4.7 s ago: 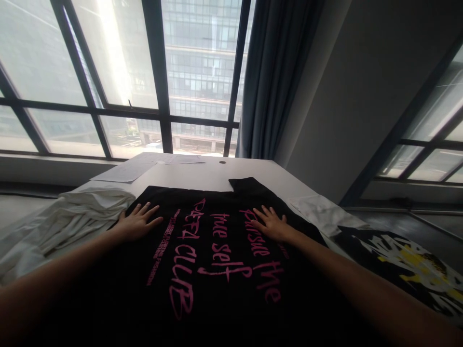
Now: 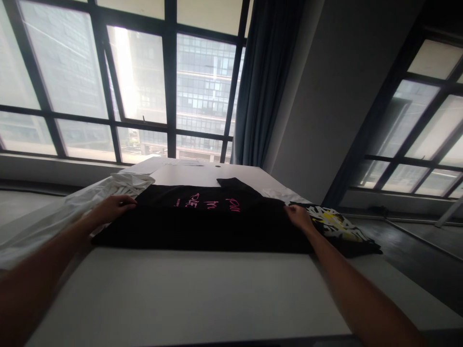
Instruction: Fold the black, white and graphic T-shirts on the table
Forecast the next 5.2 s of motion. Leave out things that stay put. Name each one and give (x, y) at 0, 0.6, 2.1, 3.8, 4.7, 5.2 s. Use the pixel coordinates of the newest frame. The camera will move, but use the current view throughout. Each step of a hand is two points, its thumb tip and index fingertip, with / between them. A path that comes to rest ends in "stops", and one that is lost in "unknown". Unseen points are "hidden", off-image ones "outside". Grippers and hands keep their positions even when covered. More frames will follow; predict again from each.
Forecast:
black T-shirt with pink lettering: (210, 218) (210, 217) (206, 214) (199, 236) (198, 228) (204, 231)
right hand: (285, 207)/(285, 212) (281, 214)/(279, 210) (250, 214)/(252, 207) (241, 191)/(243, 192) (246, 182)/(245, 177) (272, 214)/(270, 211)

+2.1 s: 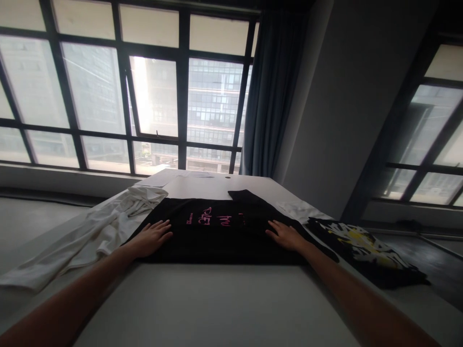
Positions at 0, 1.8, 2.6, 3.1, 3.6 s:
black T-shirt with pink lettering: (219, 229) (211, 252) (211, 244) (219, 250) (223, 251)
right hand: (266, 230)/(268, 222) (254, 205)/(257, 205) (259, 194)/(257, 189) (291, 232)/(289, 228) (303, 240)/(299, 235)

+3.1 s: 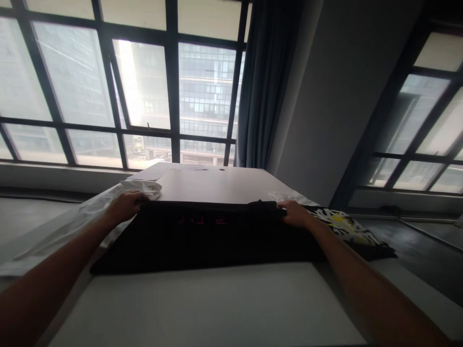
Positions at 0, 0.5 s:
left hand: (144, 203)/(149, 201) (137, 210)/(139, 209)
right hand: (279, 218)/(277, 214) (289, 224)/(285, 220)

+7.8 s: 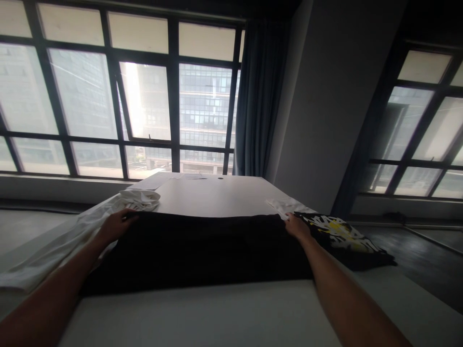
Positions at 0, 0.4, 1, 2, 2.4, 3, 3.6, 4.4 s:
black T-shirt with pink lettering: (206, 251) (203, 252) (195, 220) (215, 241) (232, 246) (235, 249) (229, 223) (230, 229)
left hand: (138, 216)/(137, 214) (141, 223)/(138, 218) (144, 221)/(137, 224) (175, 278)/(186, 272) (188, 296)/(207, 269) (199, 273)/(205, 274) unknown
right hand: (284, 218)/(285, 212) (273, 231)/(275, 226) (241, 171)/(249, 161) (250, 242)/(242, 244) (278, 255)/(263, 244) (274, 265)/(265, 264) (252, 231)/(255, 224) (261, 242)/(261, 237)

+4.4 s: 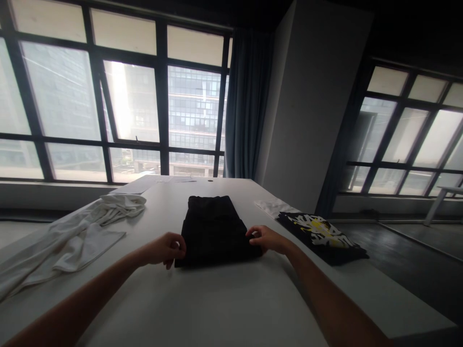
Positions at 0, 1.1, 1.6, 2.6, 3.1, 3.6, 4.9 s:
black T-shirt with pink lettering: (216, 231) (213, 244) (213, 244) (215, 241) (208, 231) (203, 236) (201, 241)
left hand: (188, 258)/(183, 256) (202, 246)/(202, 236) (197, 250)/(194, 234) (179, 259)/(195, 256) (176, 220)/(181, 222) (173, 231)/(173, 214) (189, 226)/(184, 219)
right hand: (247, 244)/(247, 238) (228, 235)/(226, 224) (232, 242)/(234, 229) (250, 241)/(245, 240) (242, 213)/(240, 215) (232, 229)/(228, 223) (214, 227)/(218, 220)

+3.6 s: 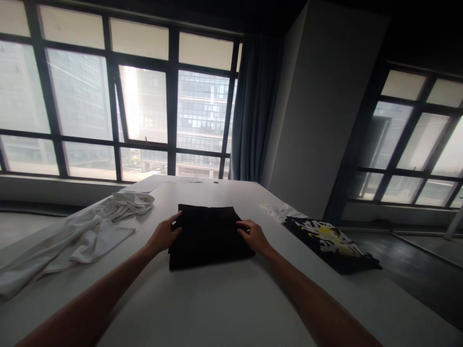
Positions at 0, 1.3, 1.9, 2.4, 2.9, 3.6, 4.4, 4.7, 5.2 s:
black T-shirt with pink lettering: (210, 236) (207, 241) (207, 241) (207, 241) (208, 242) (214, 240) (229, 237) (228, 236) (234, 232)
left hand: (181, 229)/(181, 214) (195, 226)/(190, 219) (207, 246)/(205, 233) (193, 233)/(190, 225) (178, 231)/(176, 224) (176, 234)/(175, 228) stops
right hand: (238, 231)/(235, 225) (220, 228)/(224, 222) (221, 228)/(224, 223) (223, 227)/(225, 222) (232, 225)/(239, 224) (238, 232)/(240, 228) (253, 226)/(260, 234) (252, 229)/(256, 227) (258, 218)/(263, 213)

